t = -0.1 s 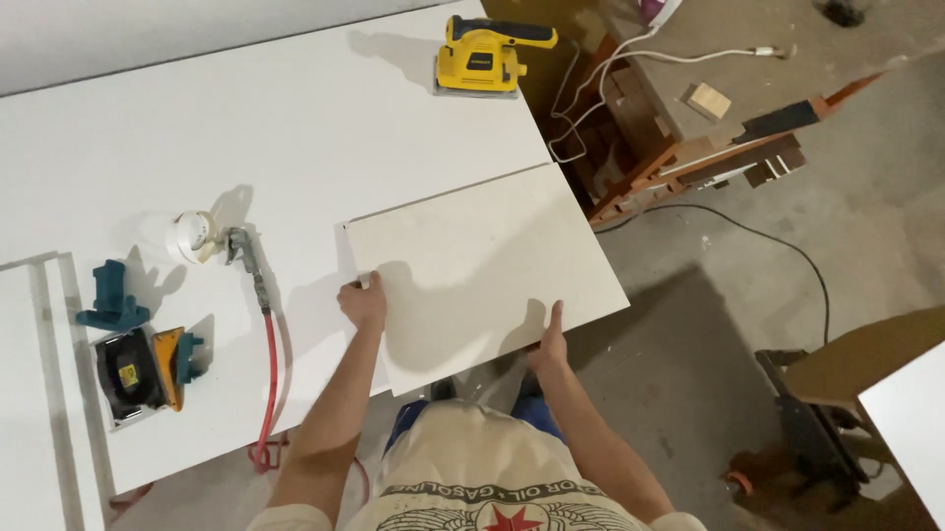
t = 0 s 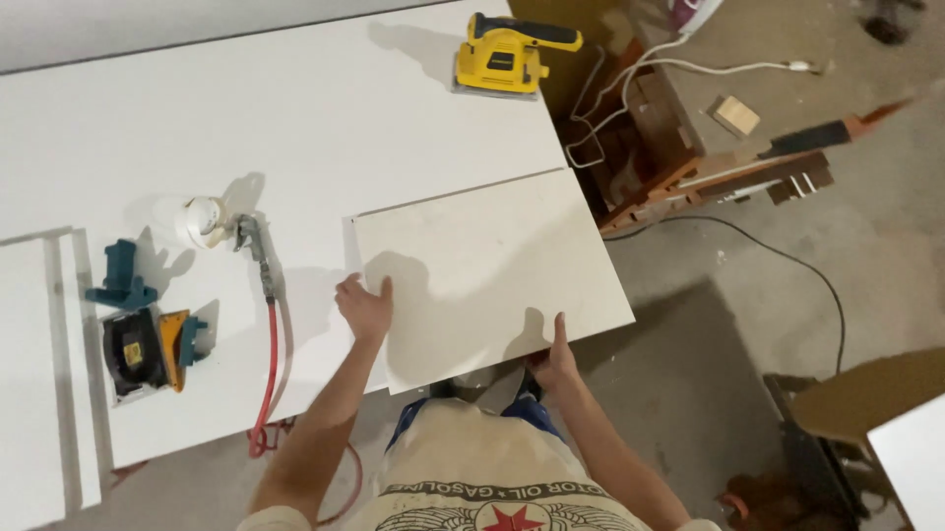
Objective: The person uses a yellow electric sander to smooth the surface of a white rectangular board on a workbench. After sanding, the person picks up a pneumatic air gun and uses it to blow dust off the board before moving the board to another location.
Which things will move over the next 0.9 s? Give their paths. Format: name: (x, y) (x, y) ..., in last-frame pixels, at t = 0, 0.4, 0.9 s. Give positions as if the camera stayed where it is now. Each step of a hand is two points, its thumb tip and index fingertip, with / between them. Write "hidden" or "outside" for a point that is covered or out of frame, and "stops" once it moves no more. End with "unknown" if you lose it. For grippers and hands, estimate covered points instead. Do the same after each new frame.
left hand: (390, 289)/(362, 283) (449, 373)/(442, 343) (509, 355)/(506, 333)
right hand: (562, 310)/(534, 336) (547, 323)/(549, 349) (544, 59)/(550, 32)

